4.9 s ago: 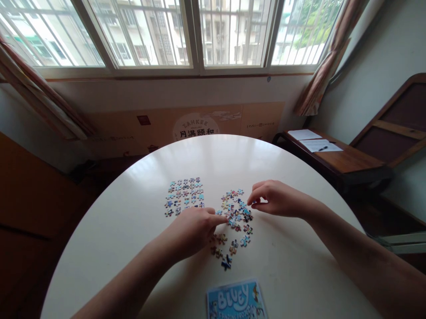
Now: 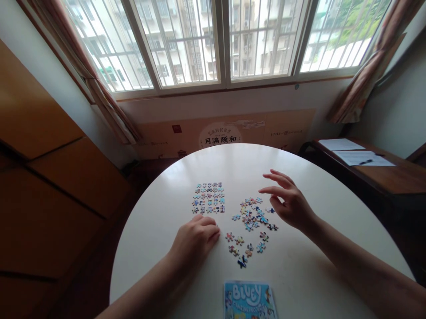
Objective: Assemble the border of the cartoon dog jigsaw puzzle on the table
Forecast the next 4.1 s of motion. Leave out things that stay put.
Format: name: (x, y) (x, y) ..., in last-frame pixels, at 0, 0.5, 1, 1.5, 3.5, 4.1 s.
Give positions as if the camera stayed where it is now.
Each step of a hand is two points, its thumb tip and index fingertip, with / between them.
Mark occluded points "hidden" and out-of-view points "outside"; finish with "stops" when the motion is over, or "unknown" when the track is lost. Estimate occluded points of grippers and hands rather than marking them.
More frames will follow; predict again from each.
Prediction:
left hand: (217, 233)/(220, 238) (174, 194)/(177, 197) (197, 178)/(200, 176) (200, 179)/(200, 176) unknown
right hand: (274, 195)/(260, 195) (275, 191)/(263, 191) (276, 187)/(267, 187) (279, 184)/(271, 183) (262, 181)/(252, 184) (252, 190)/(245, 192)

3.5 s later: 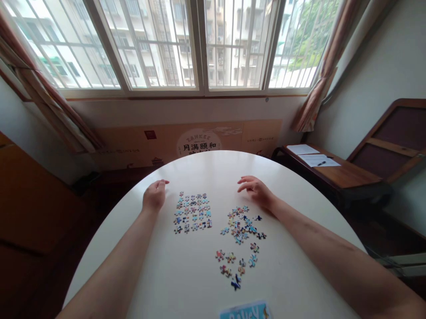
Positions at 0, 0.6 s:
right hand: (247, 189)/(237, 193) (239, 199)/(232, 202)

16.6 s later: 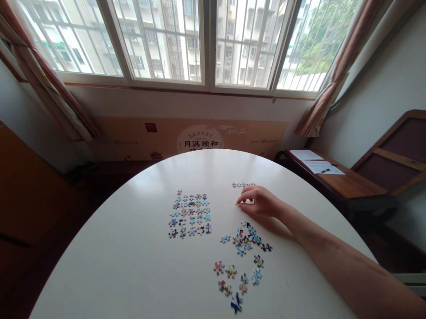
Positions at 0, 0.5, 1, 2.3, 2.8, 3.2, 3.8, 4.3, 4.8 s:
yellowish puzzle piece: (238, 204) (237, 196) (236, 195) (234, 191) stops
dark blue and white puzzle piece: hidden hidden hidden hidden hidden (245, 221) (243, 214) (243, 217) (243, 195)
right hand: (242, 205)/(238, 206) (239, 196)/(238, 198) (241, 196)/(235, 196) (238, 192)/(234, 194) (238, 194)/(236, 195) (244, 222)/(240, 217) (248, 213)/(244, 215) (248, 215)/(240, 218) (249, 198)/(241, 192)

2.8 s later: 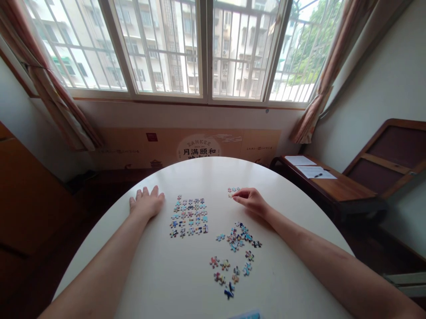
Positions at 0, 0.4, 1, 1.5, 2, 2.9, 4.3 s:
dark blue and white puzzle piece: hidden (239, 222) (238, 216) (237, 218) (237, 199) (236, 197) hidden
light blue puzzle piece: (220, 237) (220, 237) (220, 237) (220, 237) (220, 237) (220, 237) (228, 219)
right hand: (233, 198)/(231, 199) (238, 223)/(235, 219) (242, 215)/(238, 217) (242, 217)/(235, 220) (243, 202)/(236, 197) (241, 205)/(235, 197) (244, 221)/(231, 223)

